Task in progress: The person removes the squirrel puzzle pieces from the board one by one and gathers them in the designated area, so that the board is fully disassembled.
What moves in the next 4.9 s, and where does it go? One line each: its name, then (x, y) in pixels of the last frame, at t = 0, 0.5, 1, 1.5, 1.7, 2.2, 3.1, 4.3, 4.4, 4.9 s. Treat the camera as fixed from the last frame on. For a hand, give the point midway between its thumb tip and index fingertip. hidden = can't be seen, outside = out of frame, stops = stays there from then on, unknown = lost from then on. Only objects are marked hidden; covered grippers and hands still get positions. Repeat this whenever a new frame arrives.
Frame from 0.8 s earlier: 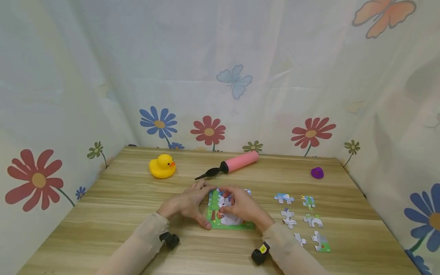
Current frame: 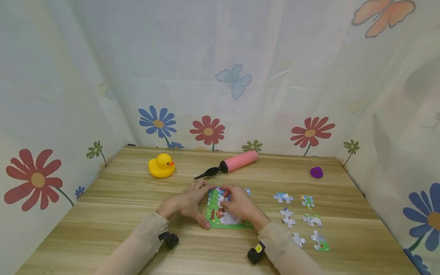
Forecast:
green and blue corner puzzle piece: (218, 195) (219, 193) (220, 193) (223, 190) (230, 187) (257, 181) (263, 192) (261, 197) stops
right hand: (216, 193) (217, 193) (218, 192) (222, 188) (228, 185) (253, 178) (259, 190) (258, 195) (258, 195) (257, 187)

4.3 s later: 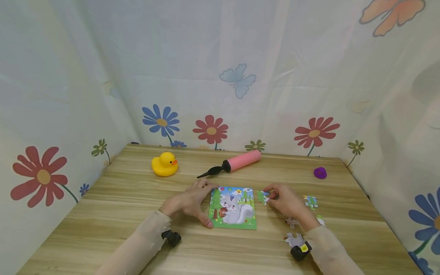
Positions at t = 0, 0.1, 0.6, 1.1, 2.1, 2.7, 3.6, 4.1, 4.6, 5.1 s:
right hand: (260, 195) (260, 195) (260, 187) (255, 181) (228, 186) (220, 198) (218, 206) stops

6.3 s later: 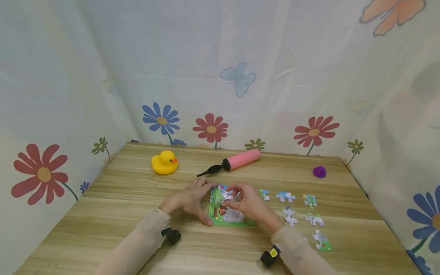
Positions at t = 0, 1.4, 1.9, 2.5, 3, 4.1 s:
green and white squirrel-face edge puzzle piece: (225, 195) (270, 191) (267, 206) (267, 212) stops
right hand: (221, 195) (265, 190) (263, 206) (260, 210) (261, 210) (244, 188)

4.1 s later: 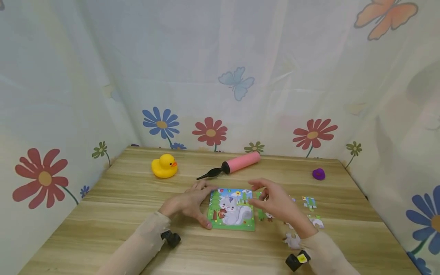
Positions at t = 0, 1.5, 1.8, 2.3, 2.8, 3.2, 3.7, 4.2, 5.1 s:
green corner puzzle piece with brown basket: (219, 218) (219, 218) (219, 218) (218, 217) (218, 216) (218, 216) (219, 215) (232, 199) (270, 193)
right hand: (243, 190) (216, 211) (216, 213) (216, 214) (216, 214) (216, 214) (217, 212) (227, 196) (266, 192)

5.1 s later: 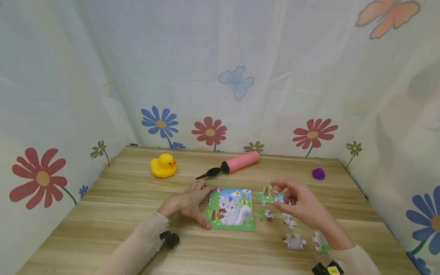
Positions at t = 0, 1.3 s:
green corner puzzle piece with brown basket: (269, 193) (267, 236)
right hand: (266, 192) (261, 233)

